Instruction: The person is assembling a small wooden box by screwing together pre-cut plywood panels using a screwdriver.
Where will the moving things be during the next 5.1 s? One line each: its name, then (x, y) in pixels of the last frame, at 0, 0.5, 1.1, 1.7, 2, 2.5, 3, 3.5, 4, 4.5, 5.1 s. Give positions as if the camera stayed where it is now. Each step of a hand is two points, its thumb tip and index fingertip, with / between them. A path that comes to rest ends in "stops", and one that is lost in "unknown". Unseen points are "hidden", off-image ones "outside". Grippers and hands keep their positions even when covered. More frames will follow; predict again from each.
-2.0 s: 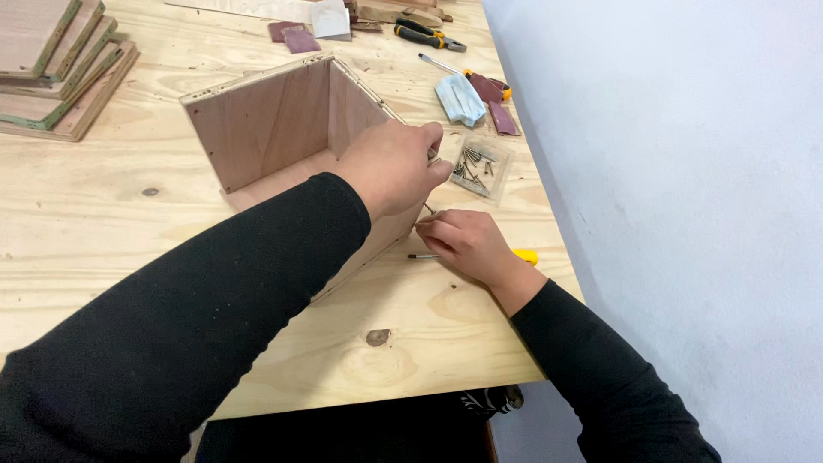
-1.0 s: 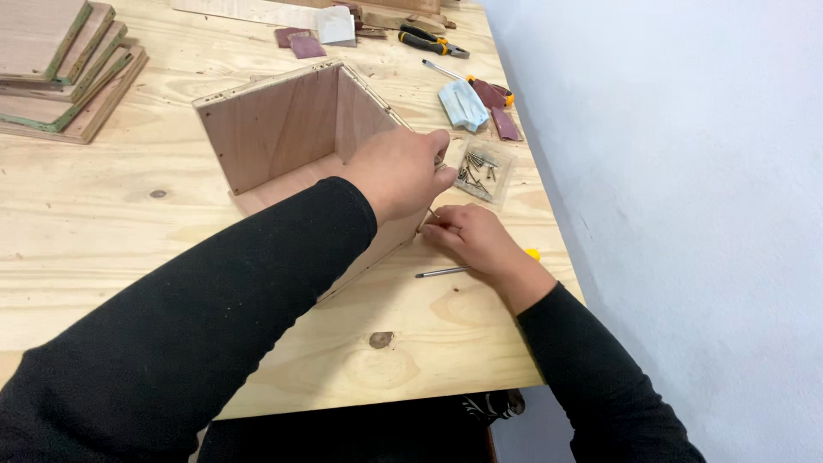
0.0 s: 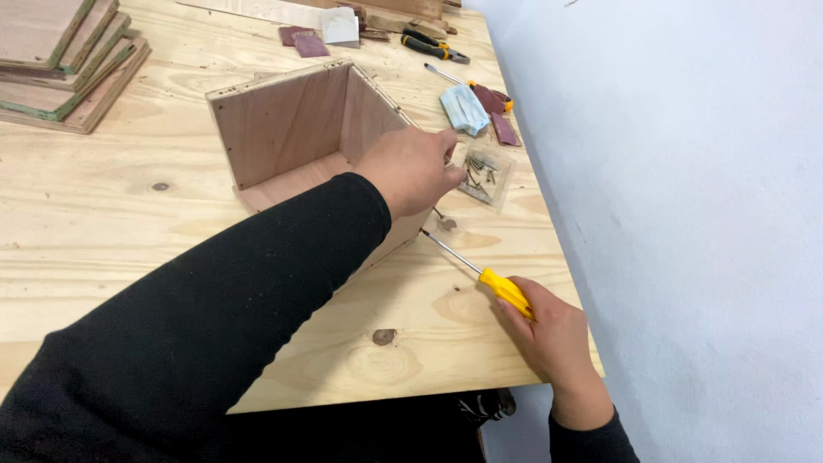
yellow-handled screwdriver: (487, 278) (482, 280) (509, 278) (495, 282) (511, 271) (498, 280) (491, 284) (492, 276) (497, 274) (502, 269) (495, 271)
right hand: (500, 302)/(509, 283) (493, 305)/(504, 282) (520, 304)/(531, 285) (515, 286)/(494, 294) (521, 292)/(522, 268) (500, 307)/(508, 279) (504, 300)/(489, 290) (504, 279)/(495, 278) (506, 282)/(503, 270) (508, 277)/(504, 258) (502, 276)/(492, 266)

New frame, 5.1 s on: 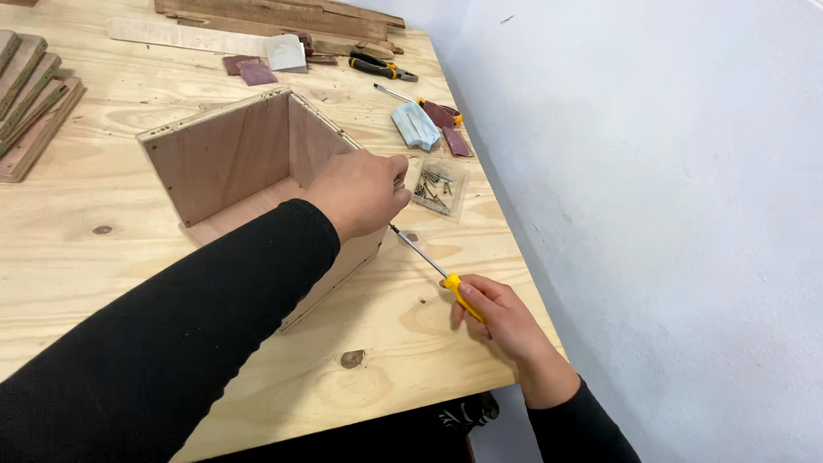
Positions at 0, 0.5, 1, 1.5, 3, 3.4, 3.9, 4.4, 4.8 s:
yellow-handled screwdriver: (451, 280) (455, 277) (455, 276) (461, 277) (466, 274) (473, 268) (472, 275) (459, 284) (459, 282)
partly assembled plywood box: (270, 198) (271, 197) (271, 199) (272, 194) (255, 191) (251, 172) (259, 182) (263, 193) (264, 190)
left hand: (402, 184)/(393, 186) (400, 186)/(390, 185) (402, 186)/(392, 185) (402, 194)/(394, 164) (389, 190)/(362, 186) (366, 187)/(357, 155) (378, 227)/(375, 170) (385, 225)/(382, 173) (385, 221)/(383, 180)
right hand: (460, 285)/(451, 275) (466, 277)/(457, 265) (466, 274)/(453, 274) (467, 289)/(472, 272) (474, 286)/(482, 276) (479, 281)/(486, 273) (478, 283)/(488, 272) (464, 295)/(481, 280) (462, 293)/(480, 280)

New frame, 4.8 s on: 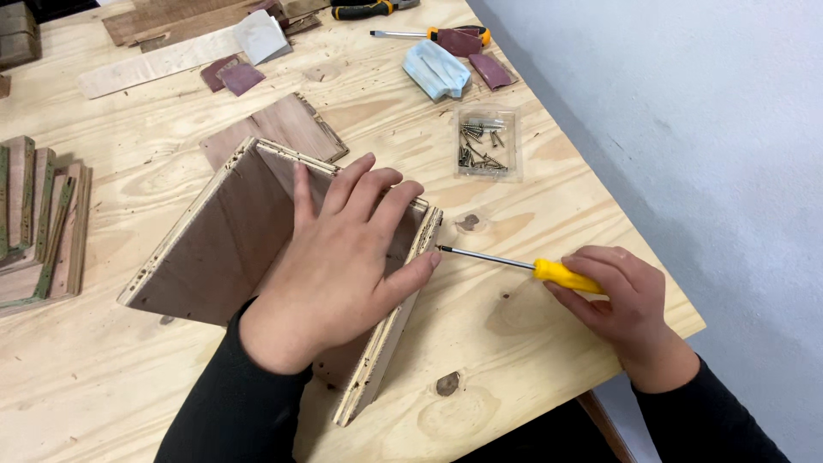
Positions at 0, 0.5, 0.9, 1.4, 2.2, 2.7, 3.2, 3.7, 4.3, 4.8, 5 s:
yellow-handled screwdriver: (541, 269) (533, 287) (542, 268) (534, 281) (540, 267) stops
partly assembled plywood box: (283, 270) (290, 263) (292, 261) (295, 257) (297, 254) stops
left hand: (436, 256)/(416, 194) (431, 262)/(423, 204) (430, 262)/(422, 202) (427, 262)/(424, 203) (427, 257)/(424, 205) (426, 256)/(427, 201) stops
right hand: (548, 279)/(568, 262) (543, 290)/(527, 300) (548, 291)/(545, 265) (552, 307)/(542, 288) (552, 289)/(552, 263) (549, 305)/(547, 276) (543, 286)/(531, 283) (537, 286)/(540, 266) (539, 286)/(544, 272) (543, 280)/(547, 260) (535, 281)/(540, 279)

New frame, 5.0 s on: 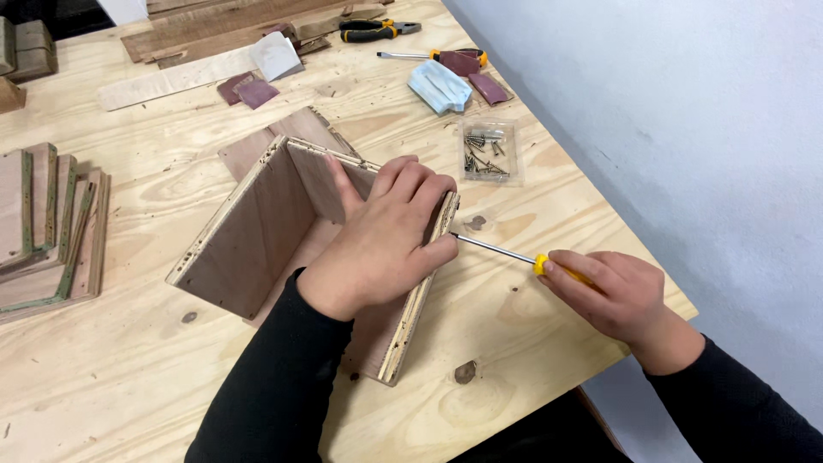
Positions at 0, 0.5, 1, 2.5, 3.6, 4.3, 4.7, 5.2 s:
partly assembled plywood box: (316, 251) (317, 253) (309, 246) (381, 256) (391, 275) stops
square plywood panel: (287, 132) (287, 132) (287, 132) (287, 132) (287, 134) (386, 222) (403, 268) (391, 309)
left hand: (453, 239)/(453, 195) (450, 241)/(448, 197) (452, 232)/(442, 190) (256, 220)/(234, 195) (248, 166)/(242, 164) (270, 167)/(257, 134) (288, 220)/(266, 217) (271, 280)/(238, 264)
right hand: (545, 272)/(551, 269) (544, 277)/(548, 256) (538, 260)/(530, 268) (488, 258)/(452, 227) (335, 125)/(344, 114) (461, 140)/(452, 146) (502, 138)/(478, 72) (463, 223)/(454, 159)

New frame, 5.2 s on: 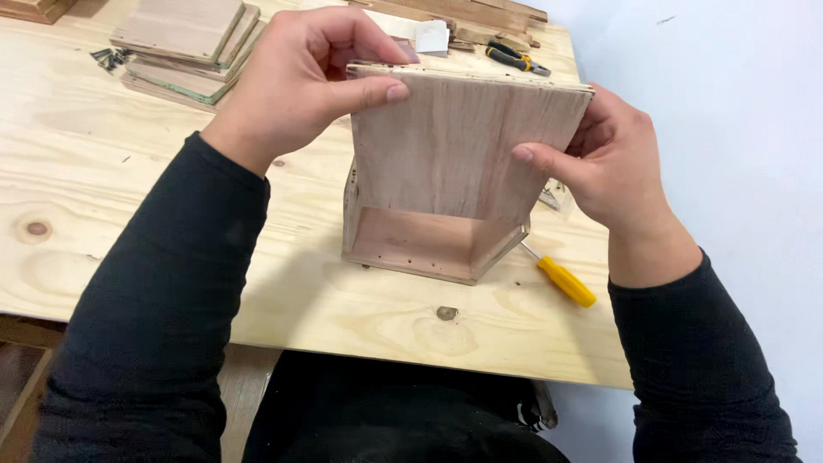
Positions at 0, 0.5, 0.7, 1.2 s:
square plywood panel: (460, 145) (460, 133) (462, 144) (431, 216)
left hand: (407, 91)/(399, 68) (418, 77)/(414, 48) (421, 90)/(418, 64) (392, 187)/(390, 171)
right hand: (522, 152)/(538, 111) (523, 164)/(566, 145) (522, 182)/(561, 151) (489, 224)/(505, 196)

